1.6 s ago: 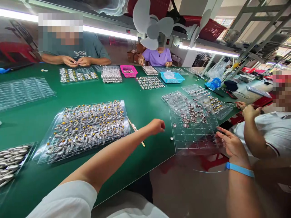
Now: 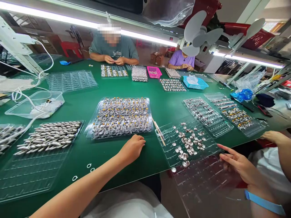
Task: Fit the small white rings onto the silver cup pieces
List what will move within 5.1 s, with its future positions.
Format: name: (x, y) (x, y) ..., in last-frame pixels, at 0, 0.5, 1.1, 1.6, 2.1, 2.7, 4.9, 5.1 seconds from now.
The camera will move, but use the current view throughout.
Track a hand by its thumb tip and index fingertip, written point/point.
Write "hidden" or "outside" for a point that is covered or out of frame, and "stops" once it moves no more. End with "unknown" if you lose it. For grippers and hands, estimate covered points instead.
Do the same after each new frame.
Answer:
clear plastic tray: (196, 165) (195, 156) (189, 150) (175, 130) (176, 127) (172, 124) hidden hidden
tray stack of yellow-tipped silver parts: (121, 117) (121, 117) (115, 107) (112, 105) stops
bunch of silver cup pieces: (188, 143) (190, 137) (185, 131) (165, 118) (166, 118) (159, 116) hidden hidden
left hand: (143, 143)/(146, 143) (141, 139)/(146, 137) (143, 121)/(143, 120) (147, 119)/(145, 114) (149, 119)/(147, 113) (150, 118)/(148, 113) unknown
right hand: (220, 155)/(217, 145) (222, 151)/(223, 142) (215, 146)/(215, 137) (197, 124)/(198, 116) (201, 124)/(203, 115) (194, 122)/(197, 113) unknown

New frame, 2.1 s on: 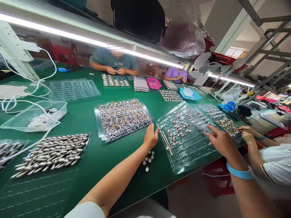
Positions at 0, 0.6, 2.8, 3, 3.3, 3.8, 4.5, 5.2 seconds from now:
clear plastic tray: (184, 136) (182, 134) hidden hidden hidden (170, 128) (171, 124) (172, 122)
bunch of silver cup pieces: (176, 128) (171, 127) hidden hidden hidden (151, 146) (154, 147) (156, 146)

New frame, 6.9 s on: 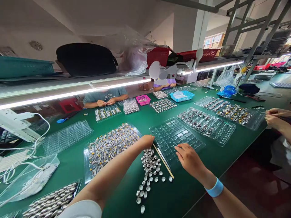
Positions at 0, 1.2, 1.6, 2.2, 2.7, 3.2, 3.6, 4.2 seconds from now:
bunch of silver cup pieces: (151, 167) (149, 172) (147, 181) (147, 189) (146, 185) (142, 200) (143, 188) (143, 188)
left hand: (155, 143)/(154, 141) (147, 153)/(149, 146) (146, 158)/(150, 152) (139, 173)/(143, 163) (151, 154)/(153, 148) (147, 174)/(150, 163) outside/(105, 206) outside
right hand: (179, 152)/(174, 147) (156, 155)/(153, 152) (150, 159)/(147, 152) (158, 180)/(155, 167) (157, 179)/(160, 164) (144, 190)/(146, 171) outside outside

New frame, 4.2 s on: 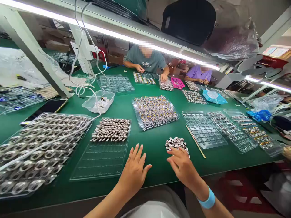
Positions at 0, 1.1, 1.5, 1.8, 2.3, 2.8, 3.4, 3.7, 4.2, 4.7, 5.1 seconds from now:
tray stack of yellow-tipped silver parts: (155, 111) (156, 113) (152, 113) (157, 114) (163, 114) stops
left hand: (150, 164)/(147, 156) (142, 121)/(144, 122) (144, 119)/(140, 118) (145, 116)/(143, 116) (153, 116)/(151, 121) unknown
right hand: (169, 159)/(165, 161) (177, 116)/(177, 115) (177, 116)/(176, 117) (181, 121)/(181, 121) (182, 123)/(182, 122) (184, 124)/(184, 124) (190, 162)/(185, 153) (182, 162)/(177, 157) (185, 161)/(179, 157) (189, 164)/(183, 159) (189, 166)/(184, 160)

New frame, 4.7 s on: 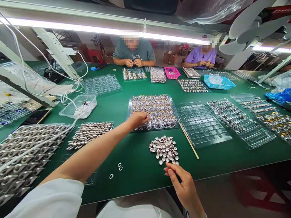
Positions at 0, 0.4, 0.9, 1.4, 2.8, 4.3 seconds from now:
curved silver part with yellow tip: hidden (148, 129) (148, 164) (150, 161) (148, 166) (147, 171)
left hand: (149, 118)/(145, 119) (149, 130)/(144, 133) (146, 156)/(146, 159) (138, 160)/(143, 156) (145, 169)/(150, 170) (143, 173)/(144, 174)
right hand: (170, 171)/(165, 165) (170, 174)/(165, 166) (156, 172)/(151, 166) (152, 164)/(149, 162) (149, 174)/(146, 160) (149, 173)/(149, 175)

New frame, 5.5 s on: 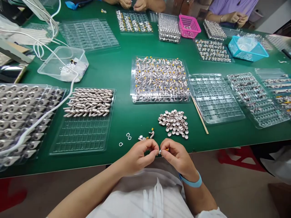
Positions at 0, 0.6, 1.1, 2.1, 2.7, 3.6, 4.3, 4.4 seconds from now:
curved silver part with yellow tip: (160, 152) (160, 152) (172, 155) (180, 149) (165, 150) (164, 144) stops
small silver cup piece: hidden hidden hidden (170, 134) (166, 139) (160, 146) stops
left hand: (157, 150)/(156, 155) (157, 148)/(157, 154) (152, 142)/(154, 145) (166, 135)/(167, 136) (159, 143)/(165, 136) (160, 149)/(162, 144) stops
right hand: (162, 151)/(163, 154) (161, 152)/(162, 155) (172, 153)/(174, 157) (181, 147)/(180, 151) (166, 152)/(163, 153) (166, 144)/(167, 149) stops

